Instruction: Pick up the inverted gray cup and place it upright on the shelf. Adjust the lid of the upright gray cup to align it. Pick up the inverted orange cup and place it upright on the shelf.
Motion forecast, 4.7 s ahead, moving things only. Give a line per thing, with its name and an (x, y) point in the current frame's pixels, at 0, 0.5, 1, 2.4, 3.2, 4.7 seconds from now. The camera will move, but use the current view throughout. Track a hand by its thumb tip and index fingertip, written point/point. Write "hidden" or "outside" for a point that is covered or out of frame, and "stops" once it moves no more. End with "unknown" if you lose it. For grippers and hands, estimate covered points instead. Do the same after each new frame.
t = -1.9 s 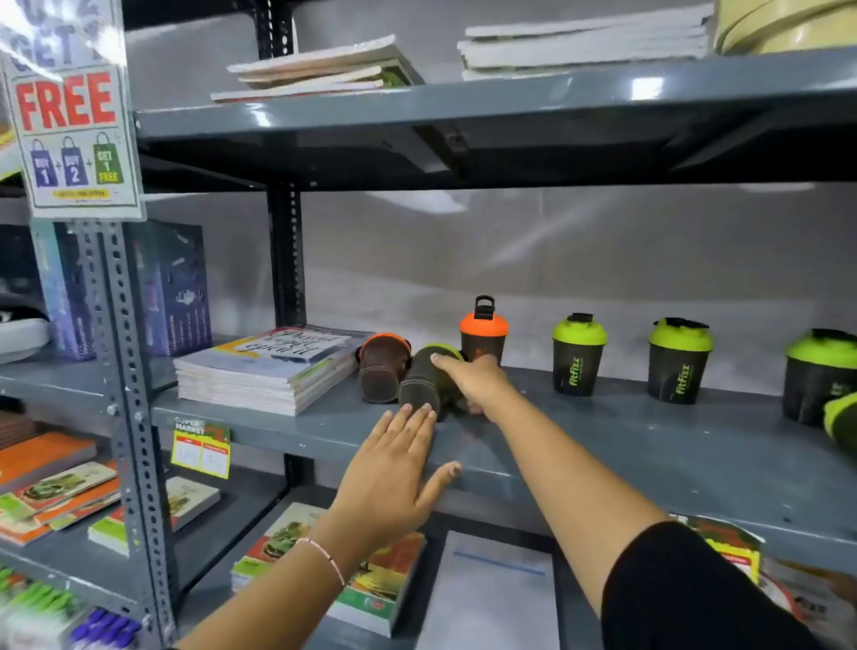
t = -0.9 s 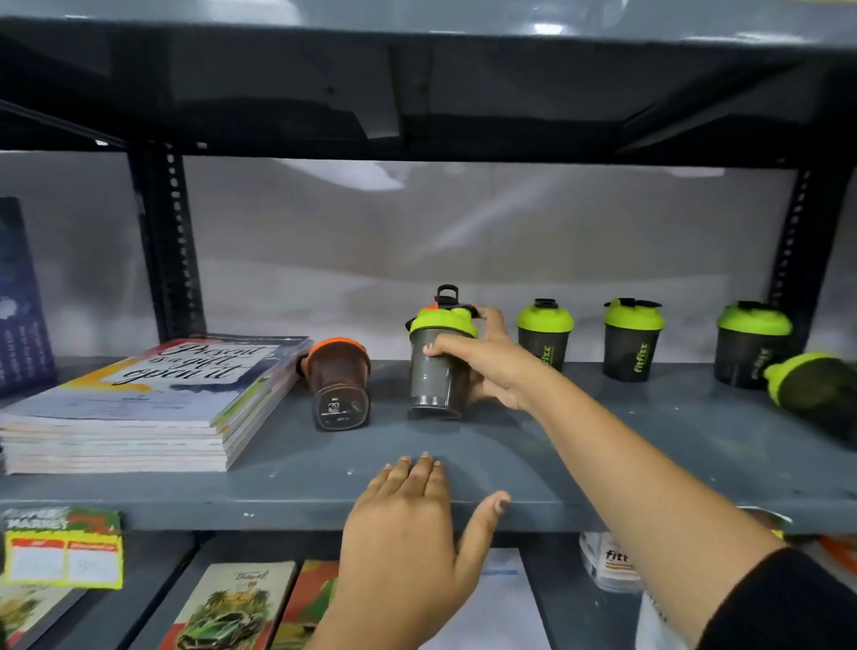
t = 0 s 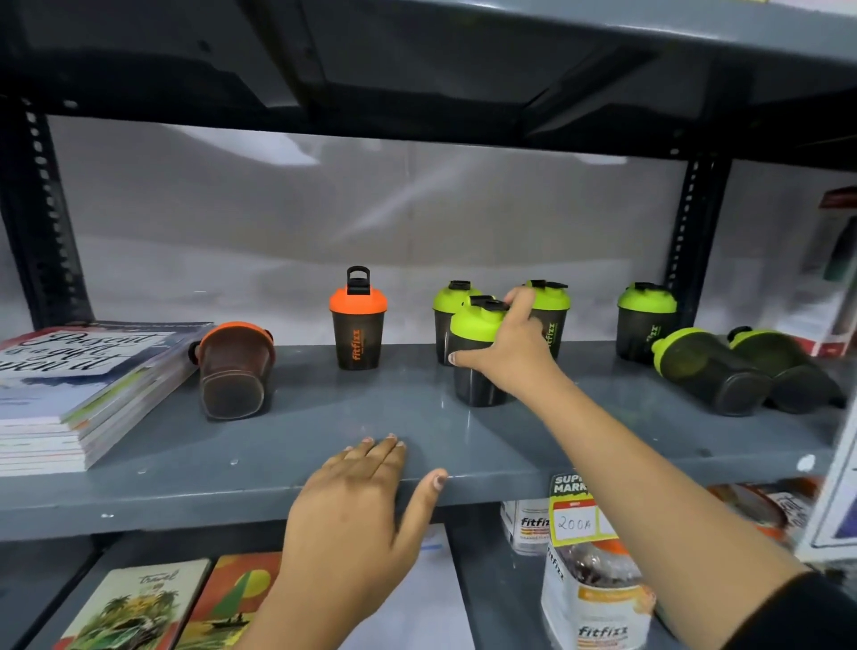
gray shaker cup with green lid: (479, 352) (492, 353) (495, 357) (500, 364) (497, 363) (438, 368)
shaker cup with orange lid: (236, 370) (236, 370) (236, 370) (236, 370) (236, 370) (358, 337)
left hand: (429, 474)/(396, 464) (421, 487)/(394, 461) (420, 481)/(397, 460) (420, 485)/(394, 464) (425, 482)/(400, 455) (280, 497)/(266, 463)
right hand: (448, 358)/(500, 312) (526, 301)/(465, 299) (484, 320)/(474, 302) (473, 298)/(490, 288) (453, 295)/(486, 295) (320, 345)/(368, 282)

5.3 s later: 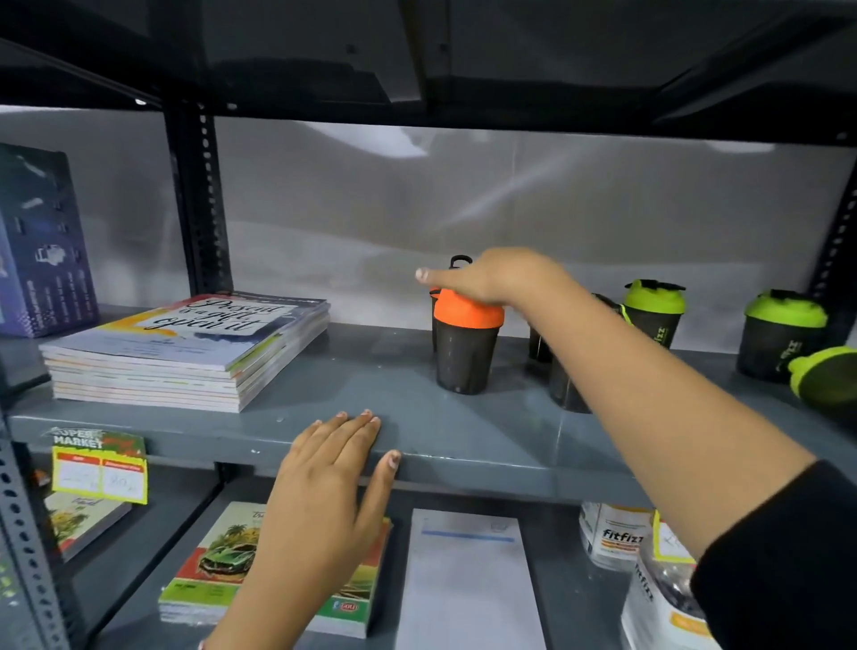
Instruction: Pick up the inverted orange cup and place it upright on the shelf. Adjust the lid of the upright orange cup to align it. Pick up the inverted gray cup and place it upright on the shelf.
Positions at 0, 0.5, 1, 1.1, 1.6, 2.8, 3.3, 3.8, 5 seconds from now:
gray shaker cup with green lid: (829, 383) (829, 383) (829, 383) (829, 383) (829, 383) (829, 383) (829, 383) (829, 383) outside
left hand: (392, 458)/(377, 429) (391, 457)/(378, 428) (392, 459)/(379, 430) (390, 460)/(378, 429) (392, 461)/(378, 430) (390, 463)/(379, 432) (390, 463)/(379, 431) (579, 484)/(545, 423) (671, 484)/(634, 456)
right hand: (422, 273)/(474, 281) (503, 284)/(450, 294) (464, 295)/(466, 297) (475, 302)/(458, 289) (454, 300)/(471, 289) (454, 284)/(467, 287) (438, 272)/(467, 288) (574, 214)/(592, 242) (775, 318)/(786, 246)

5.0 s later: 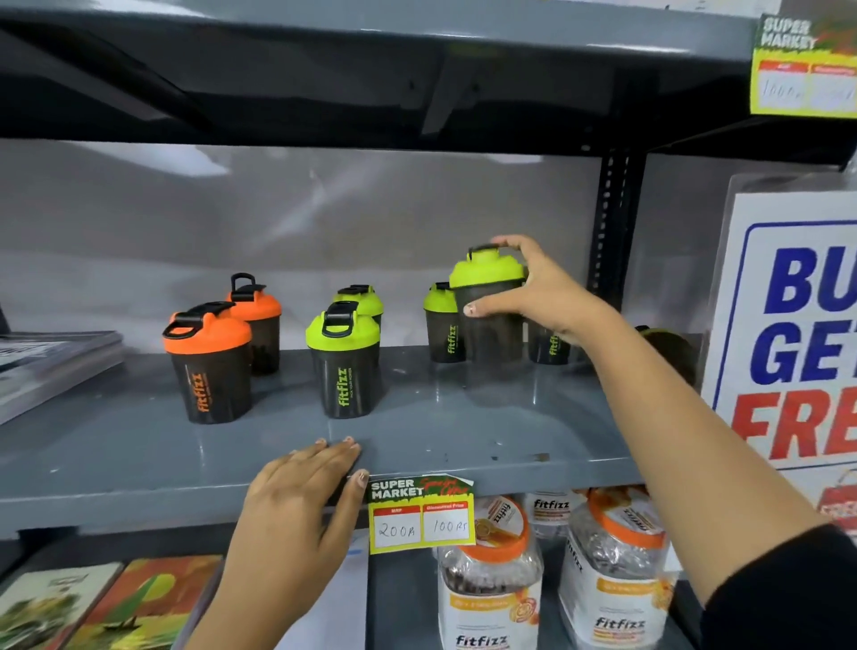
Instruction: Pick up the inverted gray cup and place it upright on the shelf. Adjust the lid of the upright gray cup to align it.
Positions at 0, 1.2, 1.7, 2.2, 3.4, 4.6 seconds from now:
gray shaker cup with green lid: (490, 306) (448, 357) (449, 356) (464, 362) (460, 361) (457, 359)
right hand: (469, 312)/(487, 247) (443, 311)/(457, 284) (460, 319)/(438, 303) (433, 314)/(472, 303) (437, 320)/(457, 303) (583, 349)/(622, 330)

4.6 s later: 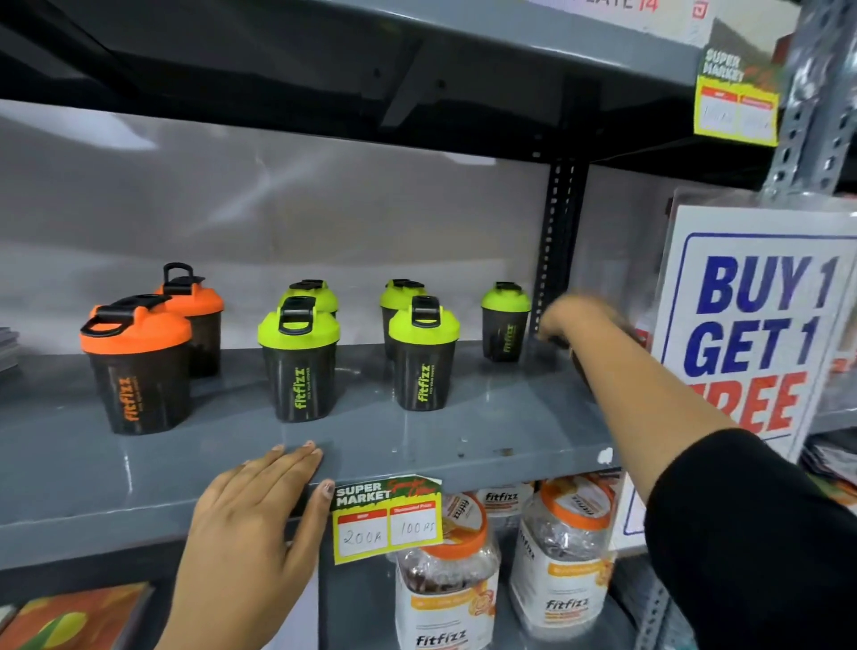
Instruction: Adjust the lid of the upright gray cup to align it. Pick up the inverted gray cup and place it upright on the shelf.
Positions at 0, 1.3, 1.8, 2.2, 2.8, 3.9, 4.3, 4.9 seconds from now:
right hand: (538, 345)/(571, 328) (515, 304)/(562, 282) (562, 312)/(526, 302) (520, 314)/(522, 298) (515, 308)/(521, 295) (498, 303)/(542, 293) (502, 354)/(587, 304) (510, 374)/(553, 349)

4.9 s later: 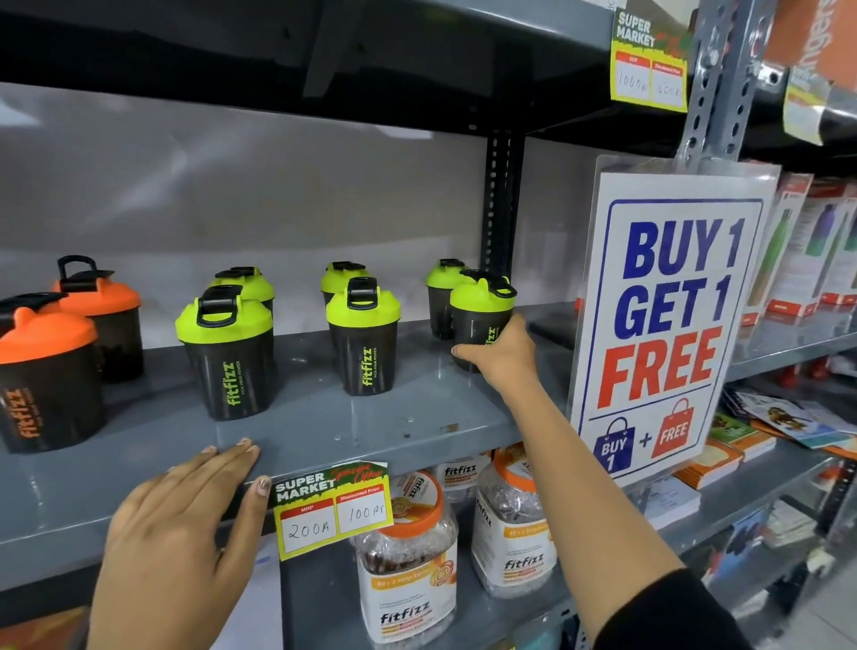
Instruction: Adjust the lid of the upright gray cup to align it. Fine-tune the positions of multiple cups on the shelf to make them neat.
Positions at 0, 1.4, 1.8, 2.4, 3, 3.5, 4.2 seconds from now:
gray shaker cup with green lid: (226, 357) (230, 352) (244, 352) (243, 353) (236, 357) stops
shaker cup with orange lid: (48, 378) (48, 378) (48, 378) (48, 378) (48, 378) (31, 376) (23, 383)
left hand: (257, 488)/(249, 459) (278, 368)/(199, 341) (285, 364)/(215, 347) (279, 369)/(226, 347) (265, 382)/(191, 351) (92, 405)/outside (75, 412)/outside
right hand: (455, 350)/(496, 323) (340, 371)/(391, 336) (348, 372)/(390, 335) (348, 373)/(390, 338) (345, 373)/(397, 335) (323, 366)/(401, 311) (345, 355)/(418, 318)

